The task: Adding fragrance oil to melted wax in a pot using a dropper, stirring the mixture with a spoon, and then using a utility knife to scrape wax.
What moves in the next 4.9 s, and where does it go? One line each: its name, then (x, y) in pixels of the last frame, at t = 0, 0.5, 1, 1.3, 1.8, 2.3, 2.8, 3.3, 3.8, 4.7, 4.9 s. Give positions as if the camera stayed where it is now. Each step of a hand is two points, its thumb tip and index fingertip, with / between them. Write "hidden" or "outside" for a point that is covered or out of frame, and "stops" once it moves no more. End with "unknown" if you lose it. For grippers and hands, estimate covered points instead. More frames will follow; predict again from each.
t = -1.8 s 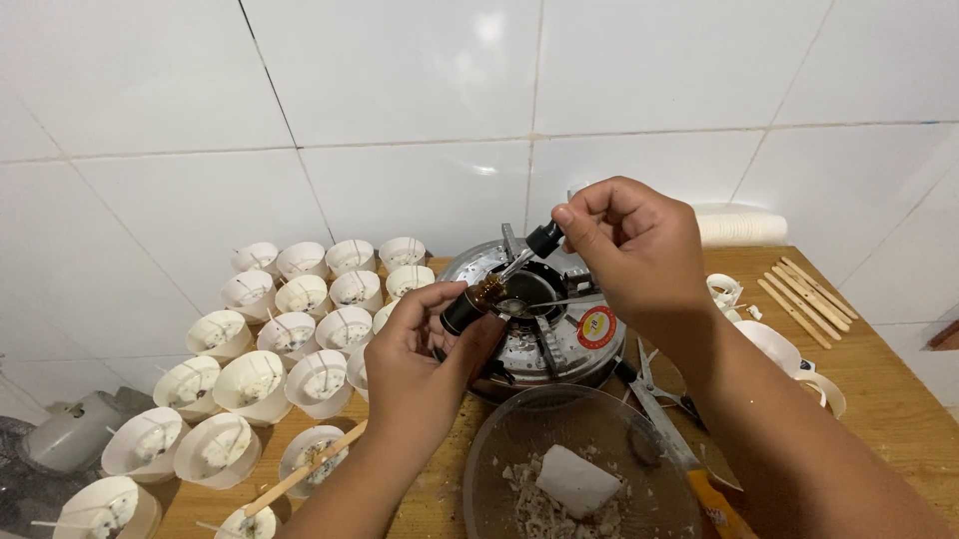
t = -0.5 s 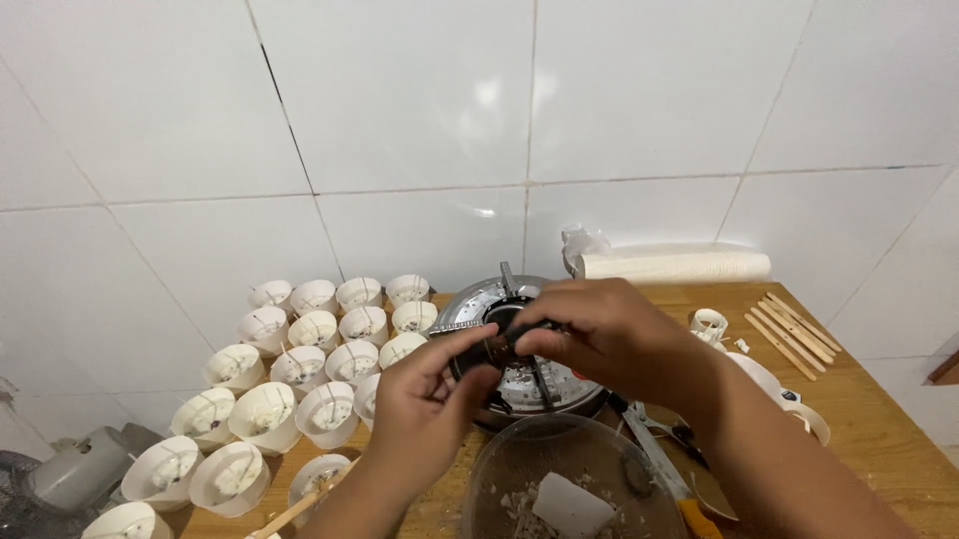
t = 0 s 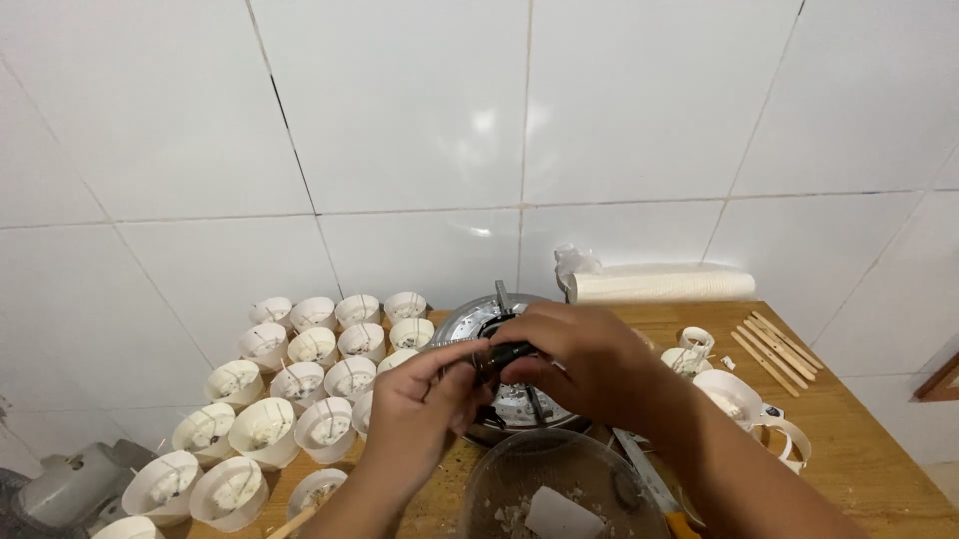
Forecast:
amber glass bottle: (468, 370) (467, 393) (372, 341) (382, 380) hidden hidden hidden hidden hidden hidden hidden
black dropper cap: (511, 353) (527, 370) (392, 308) (390, 352) (400, 400) hidden hidden hidden hidden hidden hidden
small metal pot with wooden handle: (501, 331) (501, 331) (501, 331) (501, 331) (501, 331) (501, 331) (501, 331) (501, 331) (509, 344) (512, 309) (521, 306)
metal spoon: (535, 355) (535, 355) (535, 355) (535, 355) (535, 355) (535, 355) (535, 355) (532, 356) (527, 329) (532, 308) (544, 317)
left hand: (469, 371)/(486, 345) (495, 405)/(488, 361) (397, 338)/(363, 285) (408, 378)/(389, 377) (418, 434)/(408, 414) (425, 431)/(414, 425) (451, 434)/(438, 372) (489, 402)/(454, 413) (496, 405)/(454, 429) (476, 378)/(473, 405) (479, 388)/(483, 394)
right hand: (505, 370)/(490, 346) (504, 372)/(545, 387) (552, 354)/(544, 346) (614, 376)/(610, 386) (617, 377)/(611, 378) (616, 373)/(620, 370) (607, 365)/(622, 355) (563, 359)/(600, 365) (529, 328)/(549, 343) (543, 315)/(543, 319) (560, 325)/(554, 322)

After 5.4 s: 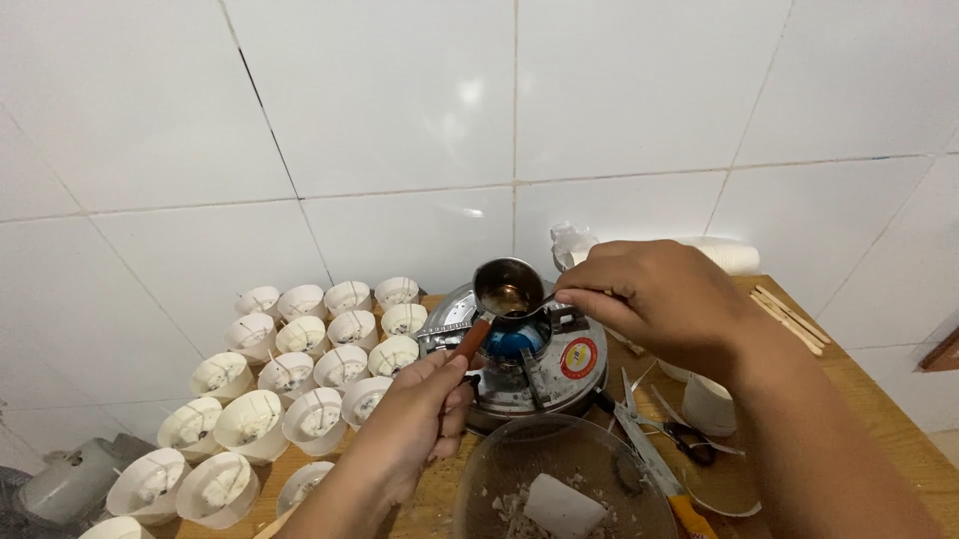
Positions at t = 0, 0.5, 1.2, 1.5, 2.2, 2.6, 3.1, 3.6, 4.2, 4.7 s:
small metal pot with wooden handle: (508, 290) (498, 290) (487, 272) (501, 279) (510, 286) (511, 281) (511, 281) stops
metal spoon: (544, 301) (523, 296) (533, 273) (536, 228) (543, 257) (544, 225) (548, 256) (538, 268) (547, 273) (553, 261)
left hand: (464, 358)/(463, 373) (469, 358)/(486, 359) (445, 337)/(468, 368) (458, 347)/(478, 378) (470, 357)/(485, 381) (470, 355)/(480, 380) (470, 354)/(480, 380) (471, 357)/(483, 382) stops
right hand: (563, 299)/(562, 305) (543, 305)/(532, 301) (577, 292)/(580, 297) (574, 249)/(569, 245) (577, 270)/(576, 271) (593, 256)/(573, 241) (587, 267)/(621, 284) (582, 278)/(584, 289) (585, 285)/(566, 281) (596, 276)/(568, 266)

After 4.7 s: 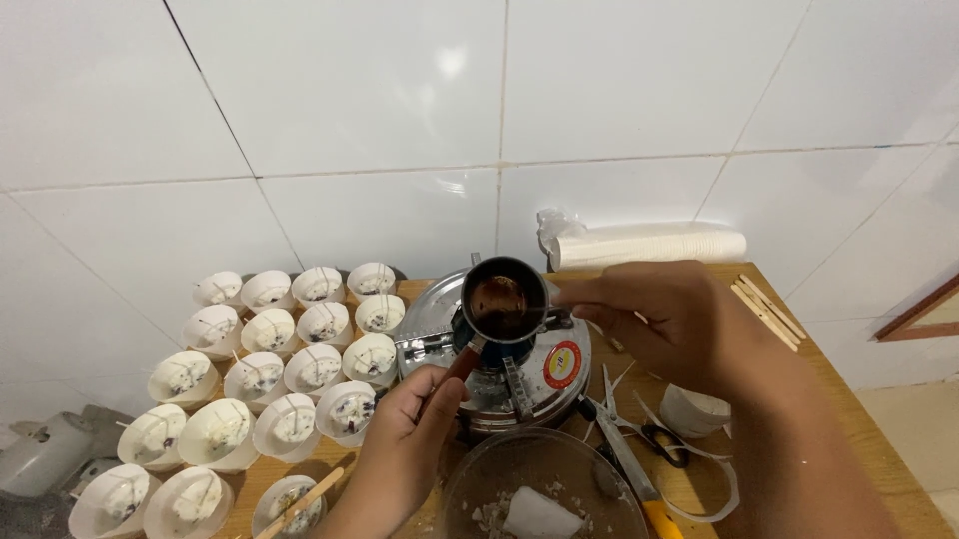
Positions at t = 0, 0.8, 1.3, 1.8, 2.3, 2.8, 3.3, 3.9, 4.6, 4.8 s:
small metal pot with wooden handle: (503, 299) (490, 285) (491, 285) (495, 287) (500, 293) (468, 277) (478, 280) (483, 284) (497, 291) (502, 296)
metal spoon: (545, 308) (537, 274) (522, 305) (536, 310) (541, 301) (517, 291) (522, 269) (521, 303) (536, 305) (537, 280)
left hand: (457, 381)/(469, 406) (439, 373)/(462, 399) (440, 373)/(463, 398) (445, 377)/(465, 399) (455, 382)/(465, 396) (433, 373)/(453, 385) (439, 378)/(454, 392) (442, 381)/(459, 393) (455, 385)/(461, 401) (459, 388)/(467, 402)
right hand: (589, 310)/(559, 295) (596, 283)/(567, 273) (585, 317)/(544, 298) (619, 313)/(573, 331) (600, 302)/(564, 313) (580, 297)/(560, 286) (589, 289)/(568, 266) (577, 305)/(547, 302) (600, 293)/(568, 291) (597, 280)/(567, 282)

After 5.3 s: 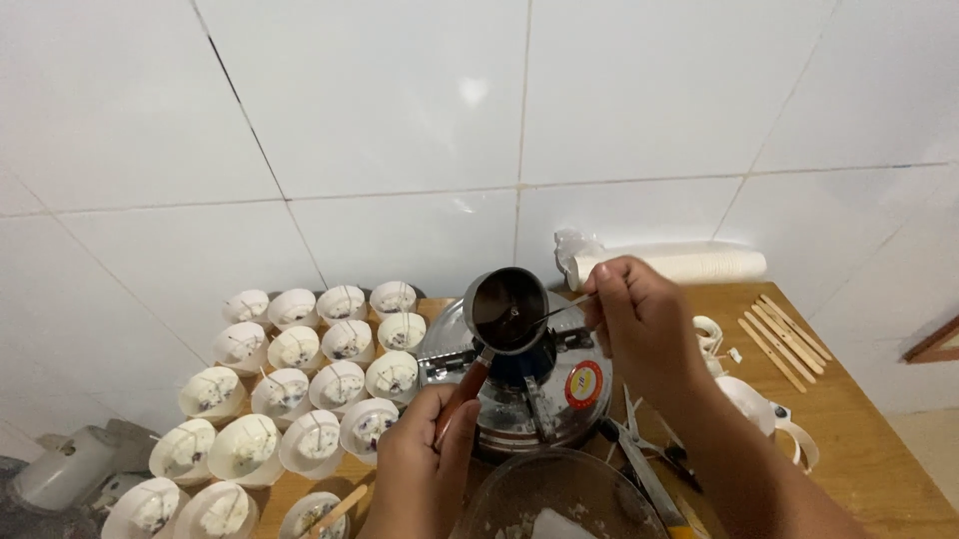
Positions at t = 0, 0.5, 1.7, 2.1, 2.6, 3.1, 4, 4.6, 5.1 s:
small metal pot with wooden handle: (506, 310) (496, 306) (493, 309) (502, 315) (483, 305) (496, 310) (489, 305) (497, 311) (482, 303)
metal spoon: (556, 311) (543, 283) (533, 287) (547, 309) (517, 310) (531, 295) (519, 298) (542, 310) (514, 312)
right hand: (601, 272)/(586, 299) (601, 273)/(575, 286) (594, 283)/(566, 297) (587, 299)/(575, 311) (572, 291)/(546, 298) (582, 306)/(557, 312) (588, 280)/(560, 296) (572, 312)/(568, 327) (570, 294)/(549, 303)

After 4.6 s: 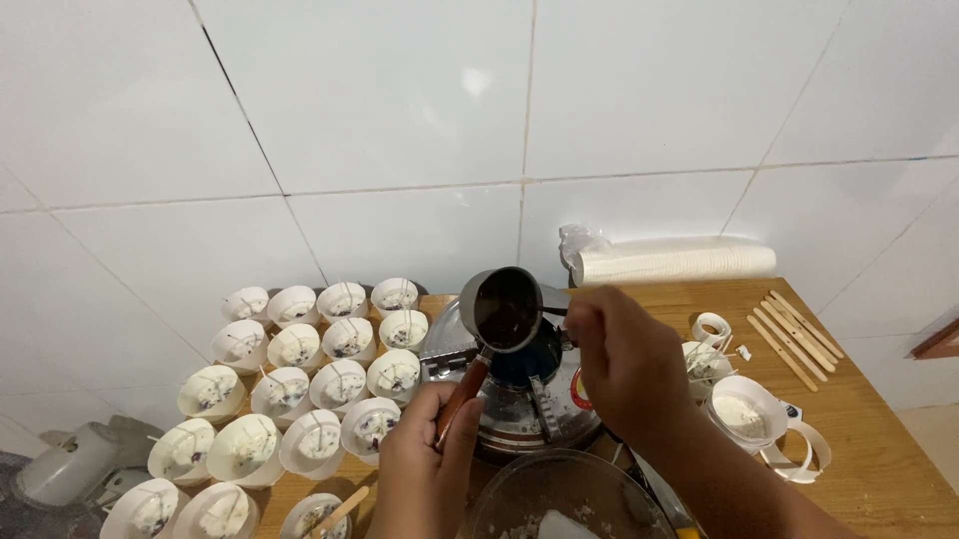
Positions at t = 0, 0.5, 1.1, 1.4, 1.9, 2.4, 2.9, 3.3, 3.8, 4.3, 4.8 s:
small metal pot with wooden handle: (502, 310) (486, 302) (487, 297) (495, 298) (505, 301) (516, 307) (518, 314) (497, 308) stops
metal spoon: (548, 310) (520, 311) (538, 305) (538, 311) (551, 285) (567, 305) (567, 301) (540, 316) (544, 290) (545, 321) (544, 297)
left hand: (476, 399)/(483, 409) (461, 393)/(468, 409) (455, 391)/(473, 405) (459, 393)/(475, 408) (466, 397)/(476, 415) (477, 398)/(485, 423) (482, 404)/(489, 419) (470, 398)/(476, 413) stops
right hand: (581, 312)/(576, 328) (578, 293)/(556, 302) (603, 290)/(571, 301) (602, 295)/(570, 313) (617, 289)/(574, 287) (637, 289)/(604, 307) (611, 285)/(592, 299) (598, 291)/(570, 304) (602, 306)/(577, 300) (602, 285)/(577, 316) (621, 279)/(591, 306)

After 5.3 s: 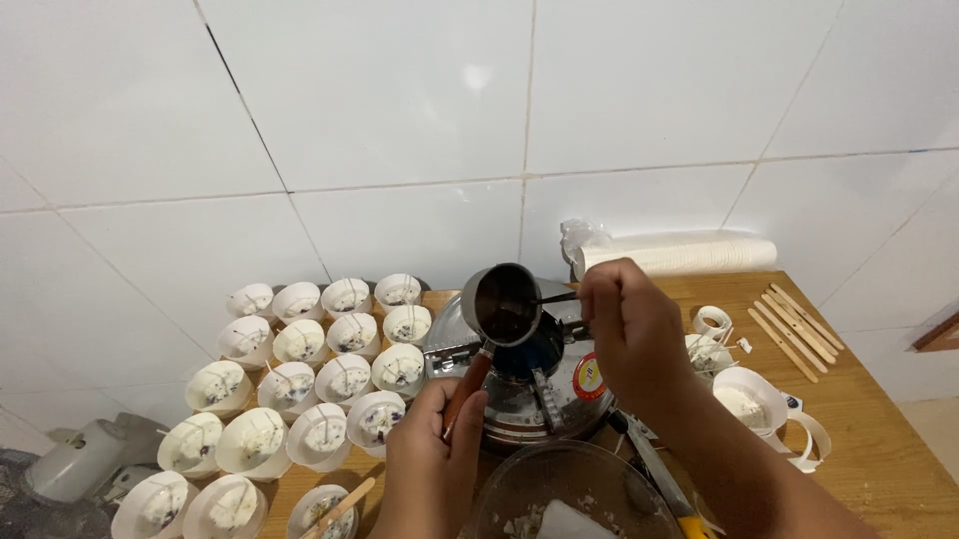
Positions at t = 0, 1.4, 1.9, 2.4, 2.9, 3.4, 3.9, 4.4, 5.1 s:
metal spoon: (551, 299) (548, 302) (560, 292) (572, 282) (564, 280) (562, 312) (566, 314) (552, 307) (560, 313)
right hand: (603, 276)/(587, 308) (612, 285)/(586, 296) (621, 285)/(589, 301) (670, 277)/(626, 284) (662, 289)/(617, 294) (659, 283)/(625, 299) (639, 329)/(610, 342) (644, 336)/(610, 348) (636, 309)/(603, 331)

